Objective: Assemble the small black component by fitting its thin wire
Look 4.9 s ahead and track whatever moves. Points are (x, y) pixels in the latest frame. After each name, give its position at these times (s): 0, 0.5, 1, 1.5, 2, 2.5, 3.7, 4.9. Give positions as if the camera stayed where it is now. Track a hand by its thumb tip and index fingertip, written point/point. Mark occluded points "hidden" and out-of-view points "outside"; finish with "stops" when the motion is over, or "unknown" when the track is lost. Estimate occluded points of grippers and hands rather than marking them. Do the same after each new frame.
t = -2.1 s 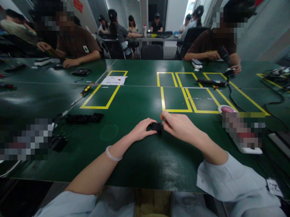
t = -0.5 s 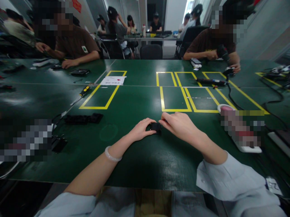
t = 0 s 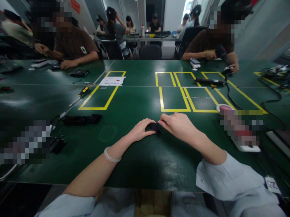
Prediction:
right hand: (160, 121)/(164, 122) (160, 121)/(163, 121) (160, 121)/(161, 120) (162, 121)/(161, 119) (157, 120)/(161, 120) (154, 118)/(158, 119) stops

